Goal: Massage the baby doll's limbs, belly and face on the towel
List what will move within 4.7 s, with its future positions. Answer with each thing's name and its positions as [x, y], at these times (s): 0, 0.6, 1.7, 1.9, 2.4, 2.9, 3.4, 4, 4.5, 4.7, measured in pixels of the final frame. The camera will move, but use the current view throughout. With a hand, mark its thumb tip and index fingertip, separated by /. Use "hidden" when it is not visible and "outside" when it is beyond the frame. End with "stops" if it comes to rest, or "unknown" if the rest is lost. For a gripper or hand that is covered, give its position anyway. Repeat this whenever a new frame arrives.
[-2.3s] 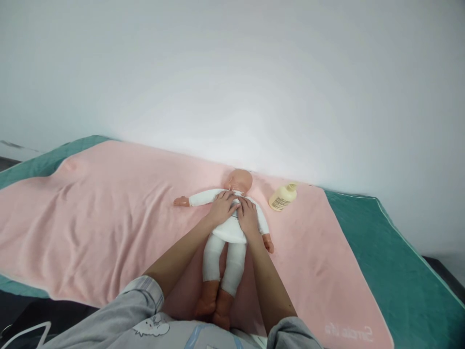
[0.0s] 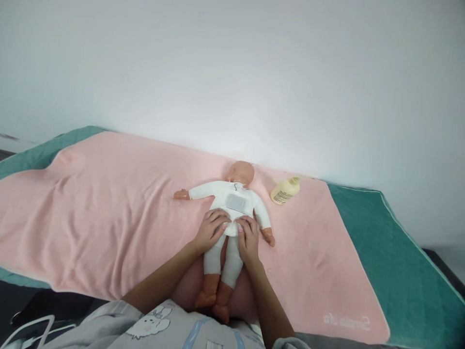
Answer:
left hand: [225, 224]/[231, 223] [227, 226]/[232, 220] [238, 200]/[241, 198] [237, 202]/[240, 200] [237, 197]/[239, 193] [237, 197]/[238, 192] [238, 197]/[238, 193] [235, 199]/[238, 190] [217, 230]/[225, 233] [220, 229]/[226, 234]
right hand: [241, 227]/[235, 220] [242, 228]/[236, 219] [246, 198]/[240, 197] [243, 198]/[238, 199] [244, 193]/[239, 195] [243, 195]/[238, 193] [241, 195]/[236, 192] [244, 199]/[240, 191] [244, 238]/[236, 231] [242, 236]/[233, 232]

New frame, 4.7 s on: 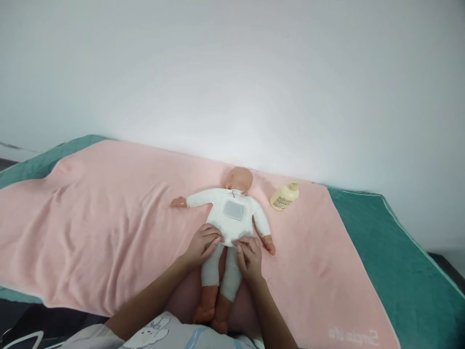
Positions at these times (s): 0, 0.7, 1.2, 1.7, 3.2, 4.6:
left hand: [218, 238]/[224, 243] [223, 238]/[229, 236] [224, 236]/[229, 231] [225, 234]/[230, 227] [230, 224]/[234, 214] [235, 208]/[237, 199]
right hand: [240, 245]/[231, 241] [243, 240]/[235, 234] [244, 234]/[236, 230] [243, 233]/[236, 228] [248, 219]/[241, 213] [238, 204]/[235, 198]

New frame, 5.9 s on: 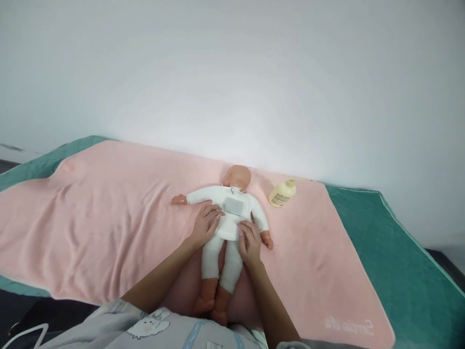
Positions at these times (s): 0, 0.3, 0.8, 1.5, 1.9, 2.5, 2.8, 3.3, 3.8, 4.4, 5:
left hand: [218, 215]/[224, 215] [216, 229]/[222, 232] [218, 228]/[224, 232] [216, 230]/[222, 230] [218, 231]/[225, 228] [220, 230]/[227, 223] [221, 230]/[227, 220] [223, 223]/[228, 219] [232, 198]/[235, 200] [232, 202]/[236, 202] [232, 203]/[237, 201]
right hand: [242, 231]/[236, 224] [240, 239]/[233, 235] [238, 234]/[231, 234] [240, 234]/[232, 229] [239, 233]/[231, 229] [239, 231]/[231, 227] [239, 233]/[232, 223] [238, 229]/[232, 221] [243, 198]/[237, 199] [239, 202]/[235, 199] [238, 201]/[234, 198]

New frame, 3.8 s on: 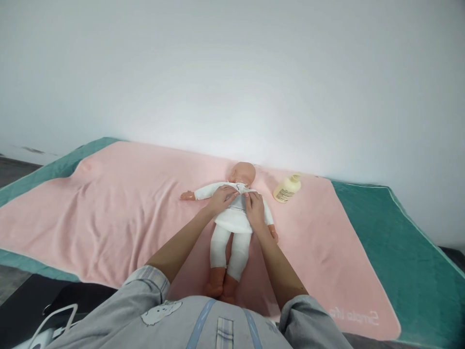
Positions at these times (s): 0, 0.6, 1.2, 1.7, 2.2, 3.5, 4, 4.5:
left hand: [238, 193]/[241, 196] [238, 197]/[242, 197] [238, 198]/[243, 197] [235, 195]/[238, 190] [235, 196]/[238, 191] [228, 225]/[231, 229] [227, 229]/[233, 227] [228, 228]/[234, 225]
right hand: [249, 194]/[243, 195] [245, 197]/[241, 195] [244, 197]/[240, 194] [244, 197]/[240, 191] [244, 198]/[241, 190] [242, 230]/[235, 230] [244, 230]/[237, 223] [244, 229]/[237, 221]

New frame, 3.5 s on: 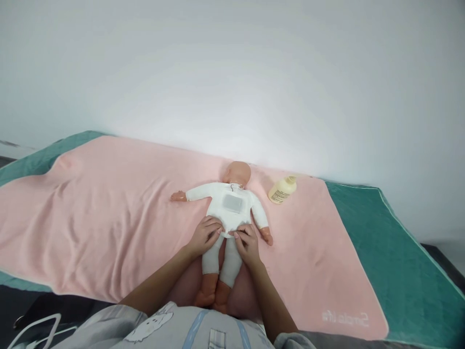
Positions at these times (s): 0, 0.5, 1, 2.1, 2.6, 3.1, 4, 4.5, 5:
left hand: [221, 228]/[225, 232] [220, 232]/[226, 230] [221, 231]/[227, 228] [222, 231]/[228, 219] [223, 228]/[228, 216] [224, 217]/[228, 214] [233, 200]/[237, 199] [234, 199]/[237, 195] [234, 198]/[236, 192]
right hand: [236, 233]/[229, 233] [238, 233]/[231, 226] [238, 231]/[231, 224] [238, 230]/[233, 218] [238, 228]/[233, 217] [238, 221]/[233, 215] [239, 198]/[235, 196] [238, 197]/[234, 194] [237, 198]/[235, 191]

